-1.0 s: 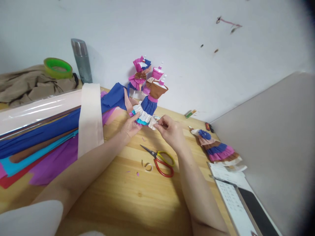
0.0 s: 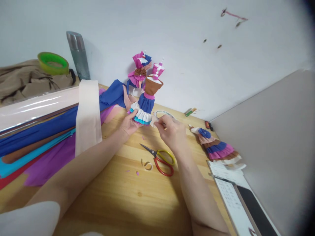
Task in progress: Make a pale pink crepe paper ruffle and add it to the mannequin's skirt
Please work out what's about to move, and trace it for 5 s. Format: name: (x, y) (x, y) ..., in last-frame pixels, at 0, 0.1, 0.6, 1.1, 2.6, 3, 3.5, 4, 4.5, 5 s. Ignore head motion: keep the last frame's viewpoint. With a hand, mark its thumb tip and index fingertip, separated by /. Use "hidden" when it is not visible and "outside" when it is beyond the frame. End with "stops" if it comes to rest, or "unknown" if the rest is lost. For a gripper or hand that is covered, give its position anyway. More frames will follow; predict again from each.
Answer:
left hand: (138, 109)/(139, 106) (137, 109)/(139, 108) (134, 109)/(140, 106) (139, 114)/(140, 106) (144, 118)/(144, 114) (142, 120)/(144, 113) (142, 119)/(143, 114) (141, 120)/(142, 113) (138, 116)/(139, 113) (141, 116)/(141, 108)
right hand: (158, 121)/(158, 125) (156, 123)/(158, 127) (157, 122)/(159, 127) (158, 120)/(159, 124) (146, 128)/(151, 133) (154, 125)/(158, 128) (153, 126)/(157, 130) (158, 123)/(161, 126) (158, 121)/(160, 123) (158, 119)/(157, 121)

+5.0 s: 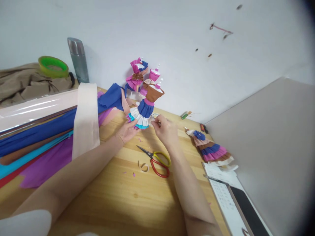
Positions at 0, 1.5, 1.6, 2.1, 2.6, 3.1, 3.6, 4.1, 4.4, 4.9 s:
left hand: (138, 119)/(139, 111) (132, 115)/(137, 113) (135, 117)/(139, 116) (143, 122)/(139, 115) (139, 120)/(138, 109) (139, 120)/(138, 108) (137, 118)/(138, 108) stops
right hand: (154, 122)/(154, 124) (150, 122)/(151, 123) (150, 122)/(150, 123) (149, 122)/(151, 124) (150, 122)/(150, 124) (149, 118)/(149, 121) (146, 119)/(148, 120) (145, 120)/(150, 118) (144, 121)/(148, 124) (154, 117)/(150, 127)

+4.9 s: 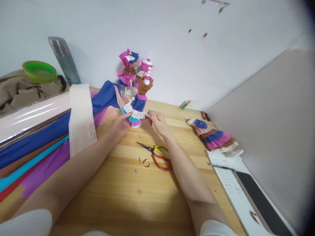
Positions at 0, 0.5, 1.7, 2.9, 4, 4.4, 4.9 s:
white tape roll: hidden (155, 110) (155, 110) (155, 110) (155, 110) (149, 115) (146, 124)
left hand: (133, 113)/(135, 107) (132, 113)/(134, 108) (130, 109)/(133, 105) (127, 105)/(133, 101) (129, 107)/(132, 101) (129, 106)/(132, 99) (128, 106)/(133, 102)
right hand: (149, 112)/(147, 122) (151, 117)/(148, 119) (148, 112)/(149, 113) (145, 113)/(147, 113) (144, 115)/(149, 114) (142, 116)/(148, 110) (138, 119)/(143, 114)

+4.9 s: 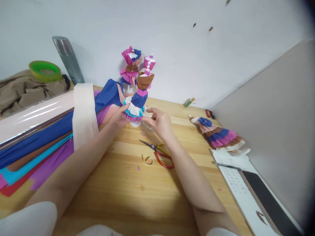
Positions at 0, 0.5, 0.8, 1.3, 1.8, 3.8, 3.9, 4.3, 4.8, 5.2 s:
white tape roll: (149, 121) (148, 128) (146, 128) (143, 124) (142, 127) (151, 125) (151, 124) (149, 125) (149, 125) (152, 125)
right hand: (141, 117)/(146, 112) (145, 115)/(145, 119) (148, 115)/(144, 121) (152, 113)/(140, 117) (158, 110)/(137, 121) (150, 126)/(151, 132) (151, 125)/(152, 132) (152, 123)/(153, 130) (151, 126)/(152, 130) (151, 126)/(151, 131)

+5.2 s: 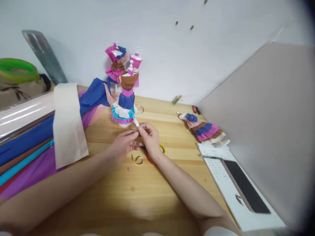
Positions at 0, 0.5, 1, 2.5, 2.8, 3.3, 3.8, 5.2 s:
scissors with red and yellow handles: (150, 154) (150, 154) (151, 153) (149, 111) (149, 112) (149, 112) (149, 105) (148, 111)
white tape roll: (137, 125) (139, 132) (139, 137) (136, 136) (136, 137) (137, 137) (133, 140) (137, 145)
left hand: (142, 132)/(142, 133) (145, 134)/(145, 140) (144, 137)/(144, 143) (143, 136)/(144, 143) (144, 136)/(144, 143) (144, 138)/(145, 144) (139, 137)/(139, 140) (142, 138)/(143, 143)
right hand: (139, 127)/(139, 131) (144, 127)/(143, 127) (157, 154)/(148, 148) (143, 119)/(148, 115) (145, 117)/(147, 115) (145, 119)/(151, 118) (145, 115)/(152, 112) (144, 119)/(149, 115)

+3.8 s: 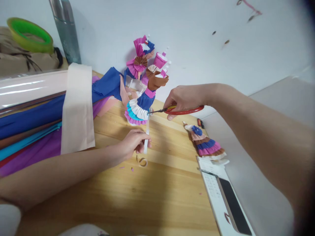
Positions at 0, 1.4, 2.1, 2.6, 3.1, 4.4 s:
scissors with red and yellow handles: (170, 109) (167, 115) (171, 109) (169, 110) (170, 117) (160, 134)
white tape roll: (146, 141) (151, 148) (149, 151) (153, 159) stops
left hand: (151, 139)/(151, 143) (154, 141)/(155, 147) (148, 141)/(148, 145) (150, 150)/(148, 155) (132, 125)/(129, 125) (157, 98)/(156, 88)
right hand: (164, 119)/(170, 116) (162, 122)/(166, 119) (160, 108)/(174, 110) (159, 110)/(172, 112) (166, 123)/(170, 119) (160, 137)/(161, 131)

